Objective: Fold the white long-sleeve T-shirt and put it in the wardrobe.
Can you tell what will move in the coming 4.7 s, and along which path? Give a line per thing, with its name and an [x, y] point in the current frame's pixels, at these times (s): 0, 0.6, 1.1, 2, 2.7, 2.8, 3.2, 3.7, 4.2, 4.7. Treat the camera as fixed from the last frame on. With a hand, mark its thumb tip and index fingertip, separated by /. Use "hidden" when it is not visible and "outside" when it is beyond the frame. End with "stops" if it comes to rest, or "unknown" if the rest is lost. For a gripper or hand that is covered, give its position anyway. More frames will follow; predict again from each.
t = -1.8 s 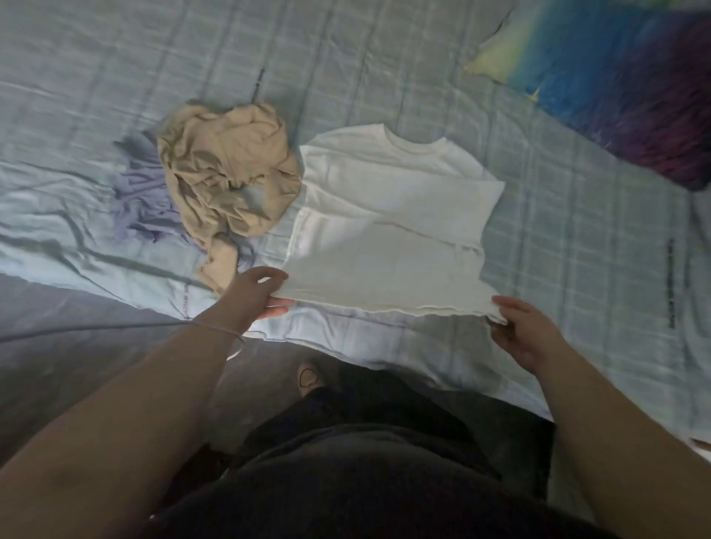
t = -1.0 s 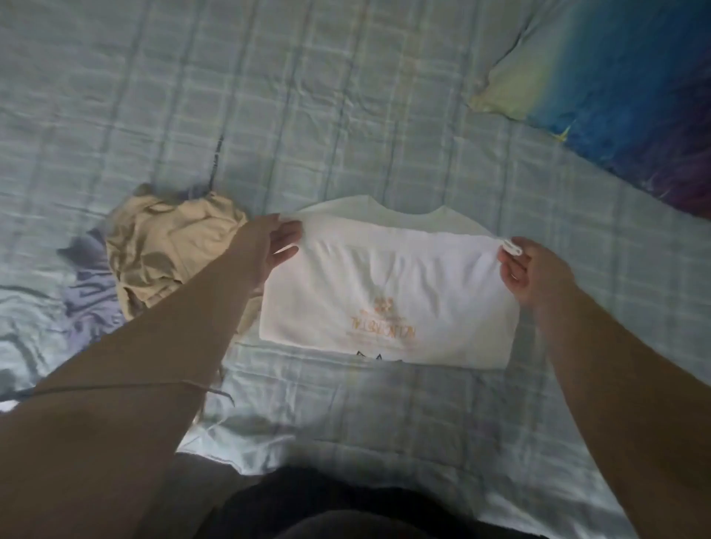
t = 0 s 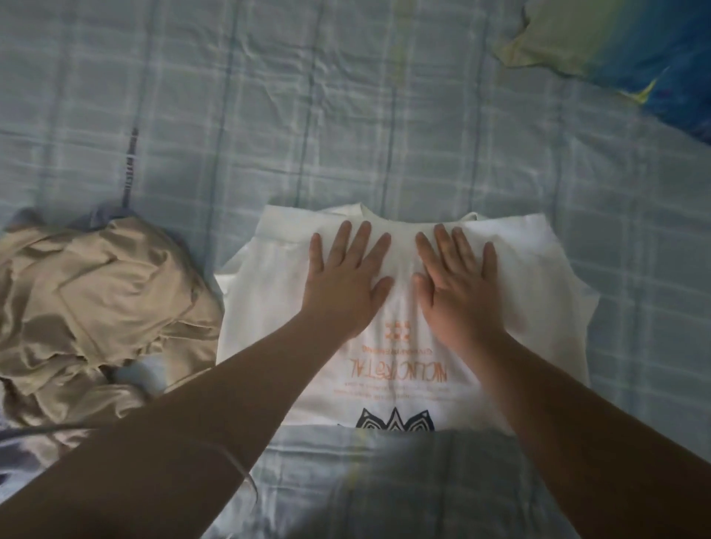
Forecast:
white long-sleeve T-shirt with mandala print: [402, 320] [402, 316] [402, 327] [410, 327] [405, 315] [406, 318] [373, 332] [296, 335] [295, 328] [302, 320]
left hand: [386, 275]/[381, 235] [379, 318]/[370, 273] [341, 334]/[337, 287] [443, 336]/[453, 316] [567, 307]/[553, 276] [569, 305]/[562, 281] [491, 270]/[498, 254] [214, 298]/[231, 262] [238, 259]/[244, 249] [282, 380]/[284, 334]
right hand: [422, 273]/[426, 237] [426, 316]/[432, 276] [457, 336]/[464, 291] [570, 401]/[598, 377] [550, 404]/[552, 392] [549, 407]/[550, 403] [475, 419]/[499, 386] [213, 426]/[235, 379] [209, 436]/[222, 374] [334, 373]/[346, 330]

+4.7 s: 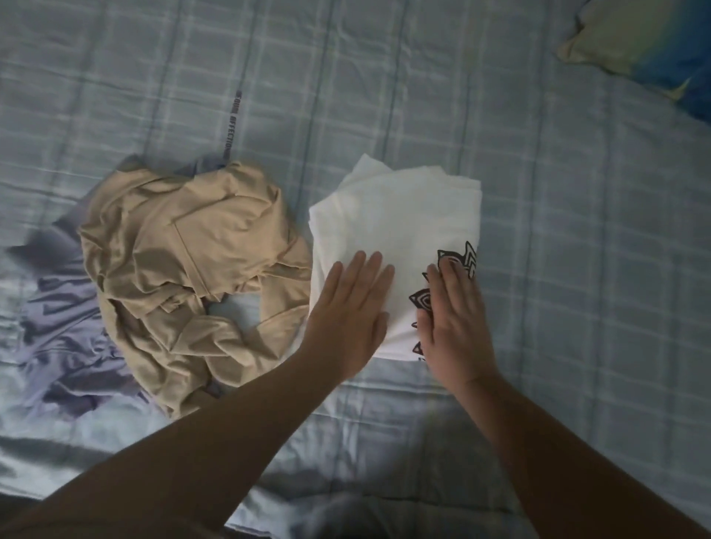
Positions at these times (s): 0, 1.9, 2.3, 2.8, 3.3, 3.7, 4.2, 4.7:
white long-sleeve T-shirt with mandala print: [398, 258] [414, 304] [407, 300] [402, 305] [405, 301] [437, 332] hidden hidden
left hand: [379, 310]/[383, 269] [352, 274]/[354, 258] [344, 271]/[331, 269] [341, 275]/[318, 276] [346, 280]/[320, 280] [316, 308]/[332, 308] unknown
right hand: [426, 306]/[435, 269] [486, 284]/[464, 291] [481, 304]/[470, 301] [467, 297]/[477, 306] [469, 283]/[464, 300] [546, 297]/[518, 304] unknown

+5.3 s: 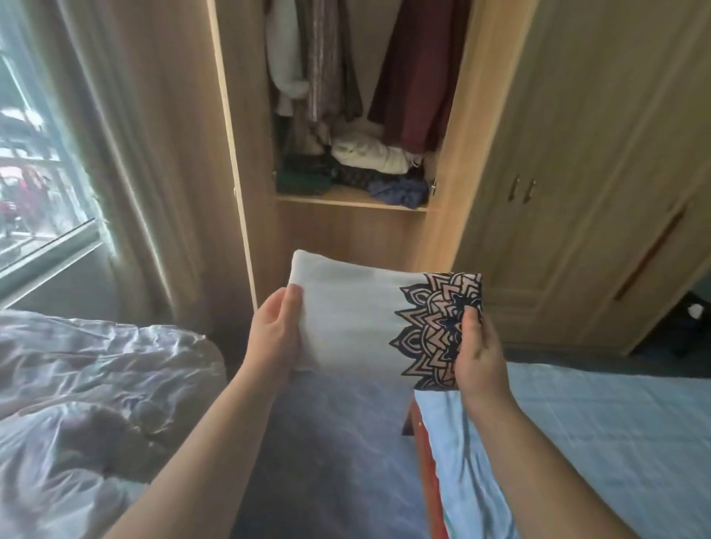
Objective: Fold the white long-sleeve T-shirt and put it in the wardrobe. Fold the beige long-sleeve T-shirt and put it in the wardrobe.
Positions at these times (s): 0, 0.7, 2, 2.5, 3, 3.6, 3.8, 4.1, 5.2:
white long-sleeve T-shirt with mandala print: [386, 325] [399, 212] [358, 171] [357, 180] [356, 187] [355, 168] [355, 168] [355, 168] hidden
left hand: [296, 284]/[312, 298] [346, 199]/[353, 207] [333, 164]/[333, 173] [339, 173]/[330, 175] [355, 185]/[352, 179] [363, 168]/[363, 159] [383, 171]/[387, 162] [423, 199]/[434, 189] [657, 514]/[705, 516]
right hand: [471, 307]/[456, 304] [440, 202]/[430, 205] [382, 167]/[380, 174] [375, 175]/[381, 174] [359, 187]/[361, 185] [375, 168]/[380, 160] [394, 180]/[404, 171] [435, 207]/[453, 199] outside

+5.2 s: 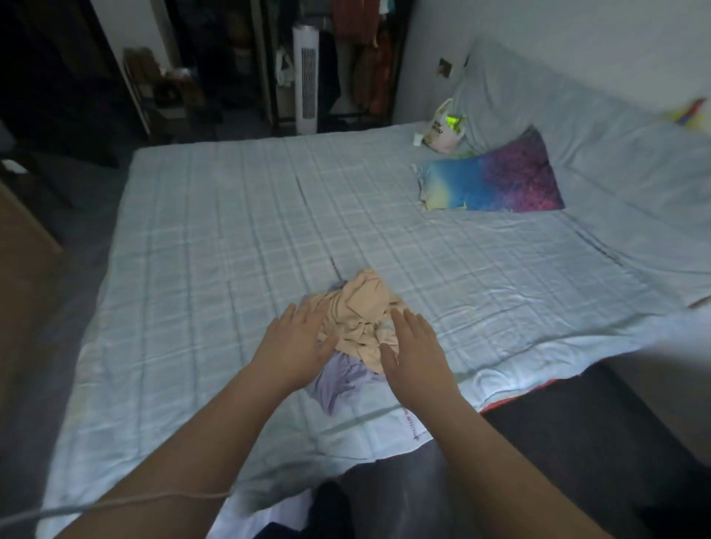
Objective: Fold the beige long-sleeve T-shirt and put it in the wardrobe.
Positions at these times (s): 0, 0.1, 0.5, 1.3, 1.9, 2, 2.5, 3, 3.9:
beige long-sleeve T-shirt: [359, 317] [359, 317] [359, 317] [360, 322] [350, 278] [342, 273] [288, 292] [263, 248] [275, 256]
left hand: [335, 331]/[323, 296] [336, 311]/[323, 283] [341, 306]/[337, 300] [350, 308]/[347, 310] [313, 201]/[325, 202] [311, 181]/[322, 184] [267, 157]/[275, 145] [254, 280]/[226, 251] [228, 171]/[245, 165]
right hand: [384, 342]/[395, 308] [384, 319]/[394, 291] [390, 316]/[395, 300] [389, 311]/[386, 318] [398, 241]/[392, 233] [386, 235]/[377, 214] [285, 172]/[281, 173] [275, 124]/[258, 132] [295, 205]/[284, 155]

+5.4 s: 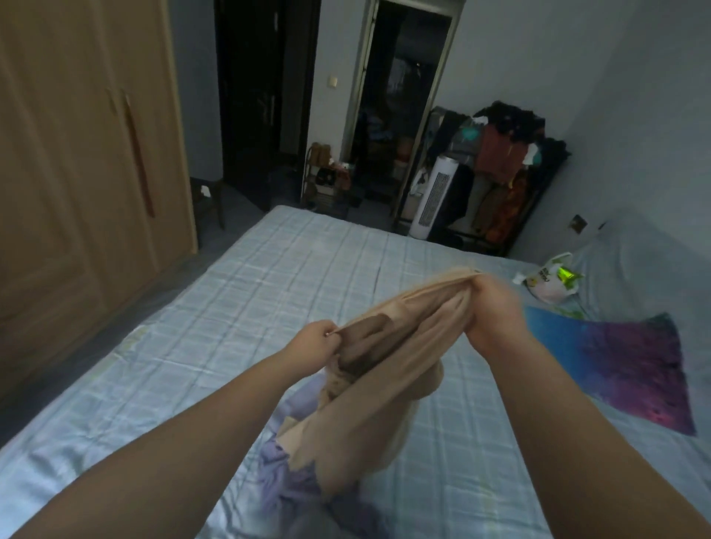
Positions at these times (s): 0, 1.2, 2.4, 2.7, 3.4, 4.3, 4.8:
beige long-sleeve T-shirt: [372, 389] [602, 411] [640, 505] [688, 536] [653, 501] [502, 464] [509, 466]
left hand: [336, 339]/[338, 346] [512, 325]/[520, 330] [630, 331]/[636, 342] [710, 369]/[703, 395] [586, 360]/[579, 365] [460, 378]/[451, 381] [486, 406]/[473, 388]
right hand: [468, 283]/[459, 279] outside outside outside outside [528, 396]/[532, 399] [510, 406]/[511, 393]

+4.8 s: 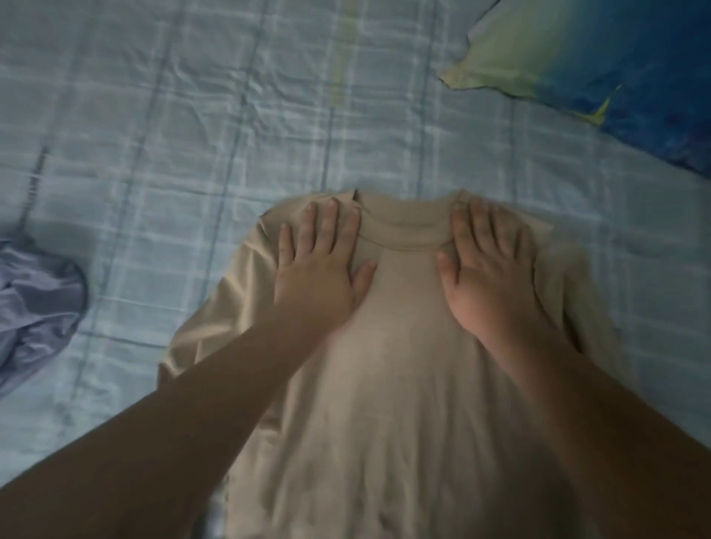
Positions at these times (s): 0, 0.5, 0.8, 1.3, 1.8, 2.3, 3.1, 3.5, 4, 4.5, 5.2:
beige long-sleeve T-shirt: [405, 383] [413, 429] [408, 428] [406, 451] [383, 465] outside outside outside [358, 534] [411, 429] [440, 455]
left hand: [368, 261]/[348, 210] [363, 441]/[358, 380] outside outside outside outside outside outside [4, 461]/[19, 456] [497, 357]/[488, 300] [629, 437]/[666, 407]
right hand: [446, 253]/[465, 212] [464, 459]/[475, 400] outside outside outside/[145, 508] [22, 523]/[23, 463] outside outside [180, 407]/[167, 417] [594, 303]/[585, 320] [685, 505]/[683, 481]

